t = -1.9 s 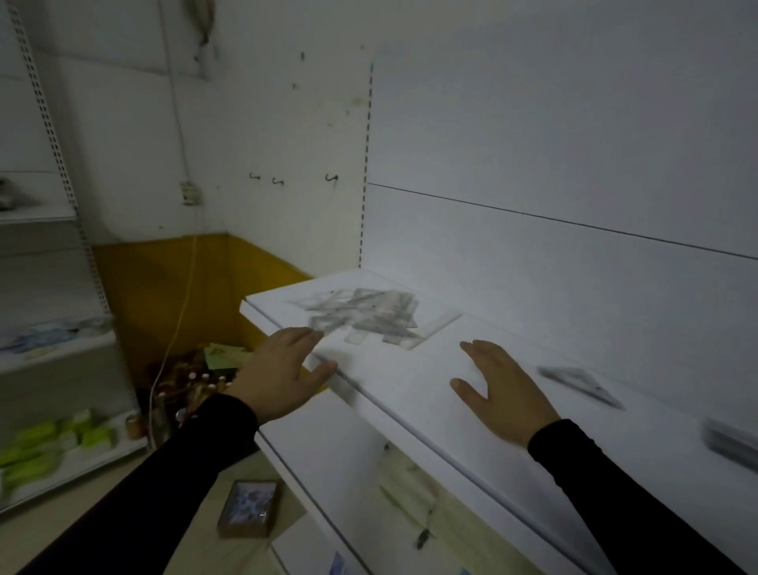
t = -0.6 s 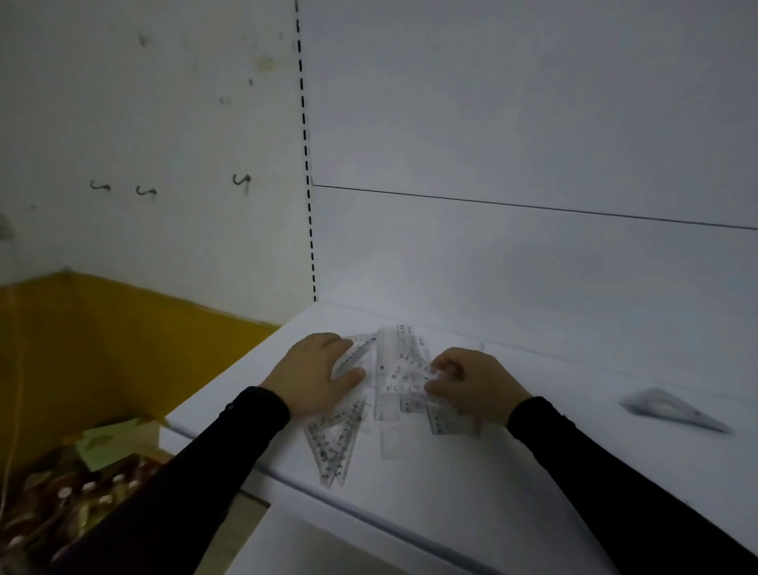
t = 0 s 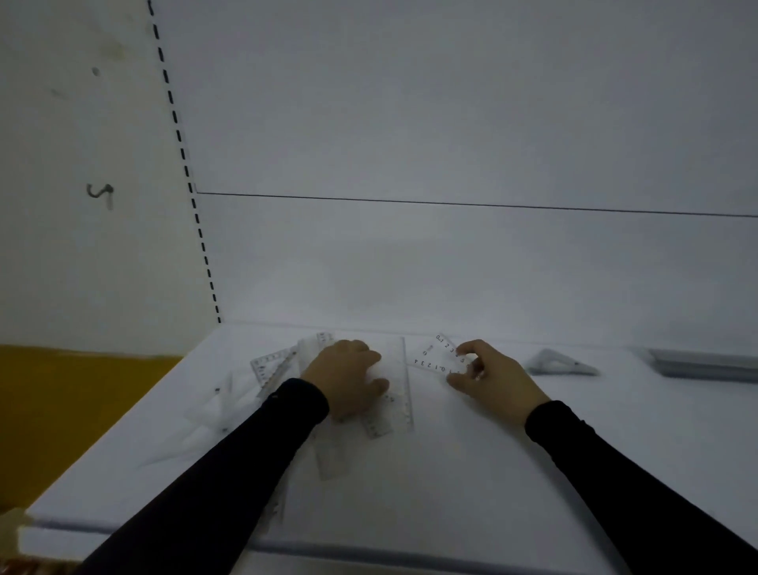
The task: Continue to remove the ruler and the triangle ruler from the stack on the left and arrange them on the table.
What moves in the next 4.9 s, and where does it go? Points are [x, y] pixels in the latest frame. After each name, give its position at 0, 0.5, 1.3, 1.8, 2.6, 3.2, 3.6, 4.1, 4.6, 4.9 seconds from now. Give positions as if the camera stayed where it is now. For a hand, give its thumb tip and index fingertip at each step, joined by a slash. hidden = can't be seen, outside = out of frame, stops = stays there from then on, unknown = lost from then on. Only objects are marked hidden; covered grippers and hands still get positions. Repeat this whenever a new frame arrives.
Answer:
clear triangle ruler with black numbers: [441, 359] [415, 359] [419, 354] [430, 349] [441, 364] [437, 364] [446, 358] [603, 398] outside outside
clear straight ruler with black numbers: hidden [357, 390] [349, 392] [353, 391] [344, 389] [357, 343] [370, 319] [470, 359] [676, 393] [726, 378]
left hand: [386, 376]/[373, 356] [327, 367]/[302, 384] [371, 373]/[346, 370] [379, 363]/[358, 356] [363, 367]/[348, 361] [372, 338]/[363, 325] [379, 310]/[381, 292] [481, 366]/[479, 339] [711, 410]/[694, 375] outside
right hand: [449, 373]/[455, 356] [423, 374]/[427, 349] [425, 366]/[430, 349] [439, 364]/[443, 350] [450, 378]/[456, 360] [445, 378]/[447, 351] [457, 374]/[462, 348] [616, 424]/[629, 390] outside outside

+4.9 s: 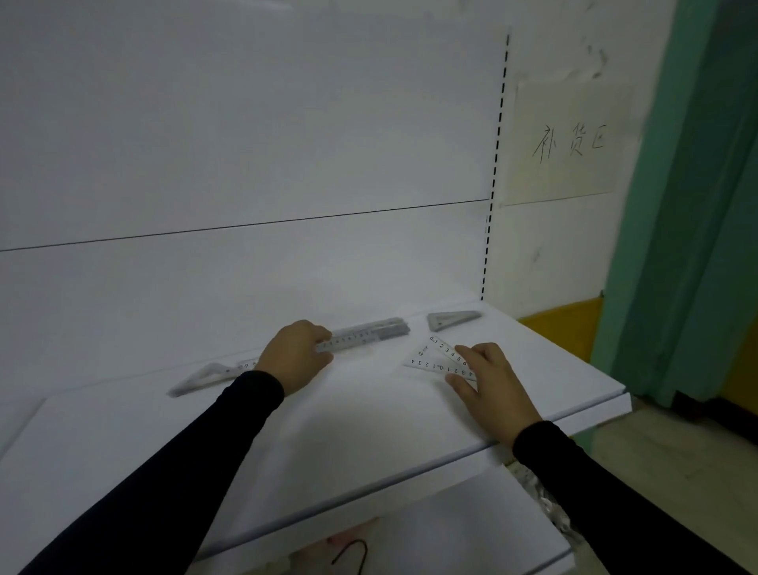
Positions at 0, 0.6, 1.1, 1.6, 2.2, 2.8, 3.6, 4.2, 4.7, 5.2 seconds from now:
clear triangle ruler with black numbers: [439, 358] [458, 319] [444, 316] [444, 318] [451, 317] stops
clear straight ruler with black numbers: [310, 351] [358, 329] [346, 333] [346, 333] [346, 333] [346, 333] hidden hidden hidden hidden
left hand: [330, 350]/[328, 333] [365, 322]/[368, 317] [417, 346]/[385, 345] [430, 354]/[381, 346] [353, 377]/[293, 366] outside outside outside outside outside
right hand: [449, 371]/[457, 342] [468, 324]/[469, 304] [461, 315]/[452, 304] [464, 313]/[455, 302] [423, 345]/[387, 326] [87, 519]/[76, 450] outside outside outside outside

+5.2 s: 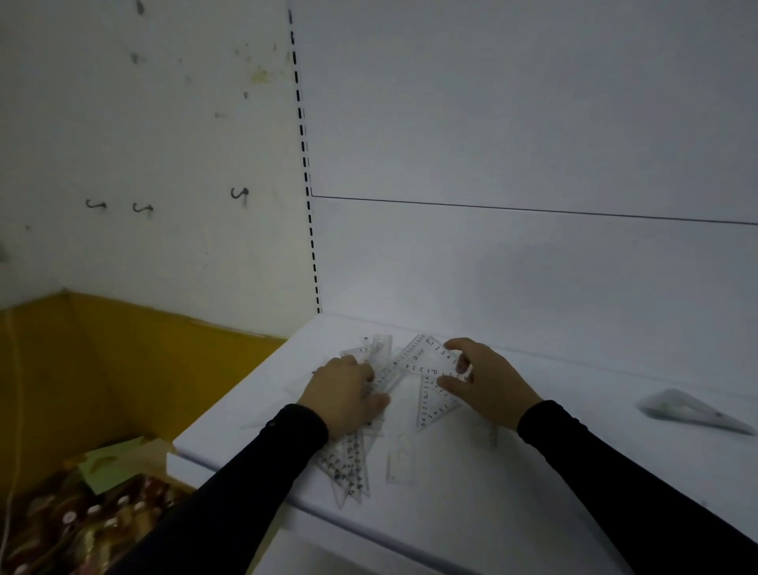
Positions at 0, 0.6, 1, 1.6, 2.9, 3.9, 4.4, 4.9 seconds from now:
clear triangle ruler with black numbers: [434, 360] [447, 368] [445, 386] [469, 401] outside outside outside outside
clear straight ruler with black numbers: [386, 377] [385, 367] [373, 363] [376, 366] outside outside outside outside
left hand: [388, 392]/[370, 379] [366, 375]/[372, 364] [339, 370]/[337, 376] [351, 387]/[349, 363] outside outside outside outside
right hand: [438, 374]/[444, 343] [454, 378]/[455, 347] [455, 391]/[451, 361] [477, 417]/[483, 377] outside outside outside outside

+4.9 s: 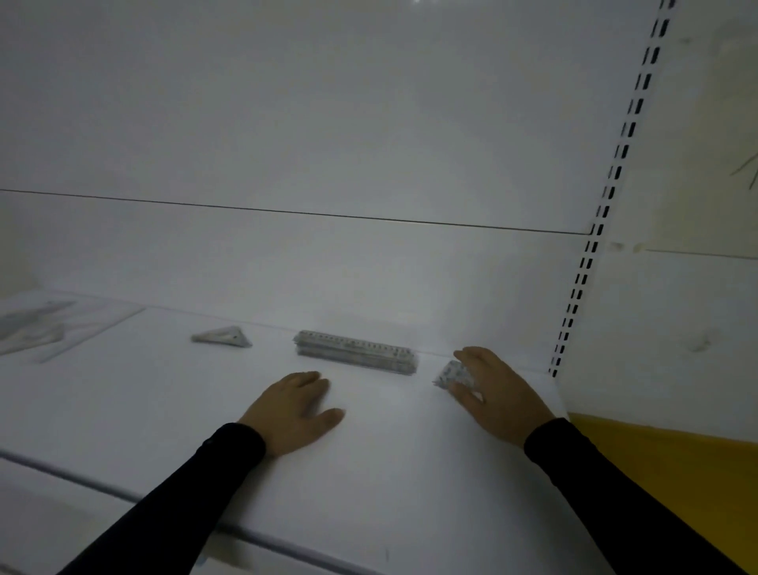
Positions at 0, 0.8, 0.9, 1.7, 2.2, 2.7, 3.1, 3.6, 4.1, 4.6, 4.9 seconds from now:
clear straight ruler with wavy stencil: hidden hidden hidden outside outside outside outside [33, 289] [65, 299] [54, 303] [50, 305]
clear triangle ruler with faint markings: hidden hidden hidden hidden hidden hidden hidden outside [21, 309] outside outside
left hand: [345, 409]/[327, 372] outside outside outside outside outside outside outside [21, 314]/[30, 302] outside/[14, 293] outside
right hand: [444, 379]/[454, 354] [109, 403]/[154, 354] [47, 406]/[106, 358] outside/[11, 304] outside/[13, 318] [14, 324]/[40, 326] [12, 309]/[37, 300] [53, 301]/[68, 290] [84, 310]/[96, 298] [70, 313]/[86, 300] [63, 321]/[76, 307]

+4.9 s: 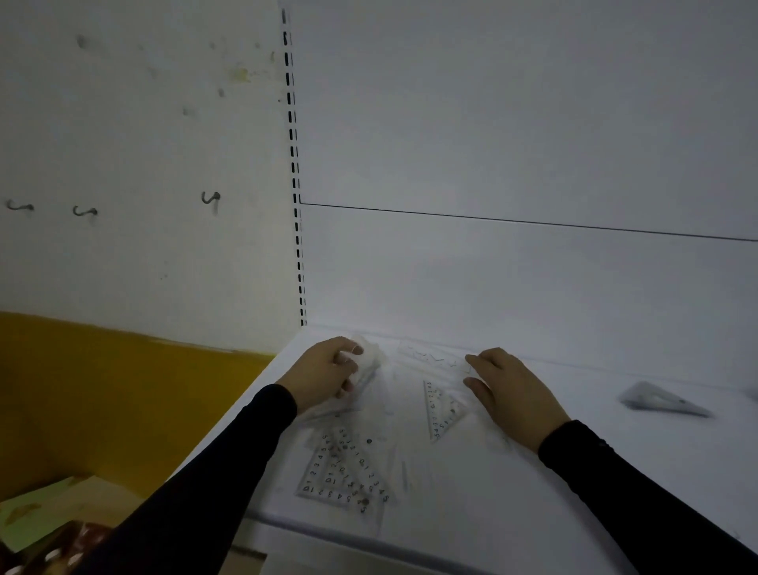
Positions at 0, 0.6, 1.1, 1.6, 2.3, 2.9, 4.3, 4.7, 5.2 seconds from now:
clear straight ruler with wavy stencil: [450, 364] [600, 419] outside outside outside outside outside stops
clear triangle ruler with faint markings: [362, 363] [474, 385] [682, 442] [690, 400] [661, 393] [657, 399] stops
left hand: [344, 359]/[362, 352] [461, 364]/[472, 376] [711, 456]/[666, 389] [722, 419]/[670, 366] [714, 416]/[643, 376] outside outside outside/[641, 475] outside/[374, 508]
right hand: [469, 385]/[469, 363] [628, 445]/[624, 426] outside outside outside outside outside outside [582, 524]/[512, 434]

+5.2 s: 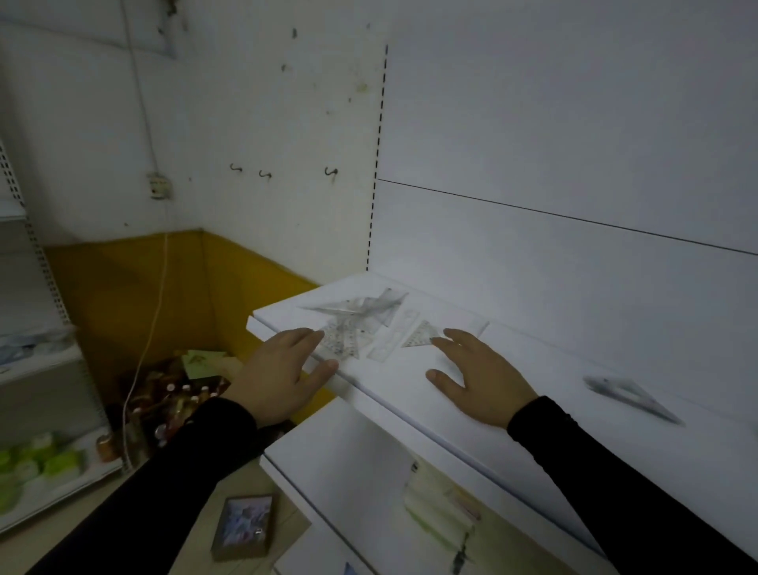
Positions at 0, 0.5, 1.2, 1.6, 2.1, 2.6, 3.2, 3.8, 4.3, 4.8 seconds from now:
clear triangle ruler with faint markings: [332, 307] [332, 307] [346, 296] [344, 295] [342, 291] [337, 292] [340, 290] [391, 301] [527, 370] [614, 381]
clear triangle ruler with small black dot: hidden hidden [384, 296] [386, 299] [386, 292] [387, 286] [401, 293] [453, 328] [644, 440] [732, 468]
left hand: [338, 360]/[326, 326] [327, 309]/[321, 288] [346, 299]/[351, 294] [342, 298]/[354, 282] [340, 291]/[351, 270] [334, 291]/[343, 269] [348, 285]/[358, 263] [387, 307]/[403, 285] [524, 381]/[535, 347] [616, 386]/[585, 387]
right hand: [430, 370]/[433, 334] [373, 309]/[384, 282] [368, 302]/[386, 301] [383, 299]/[396, 307] [388, 293]/[394, 306] [396, 294]/[398, 297] [399, 296]/[419, 287] [452, 344]/[473, 333] [660, 476]/[696, 461] outside

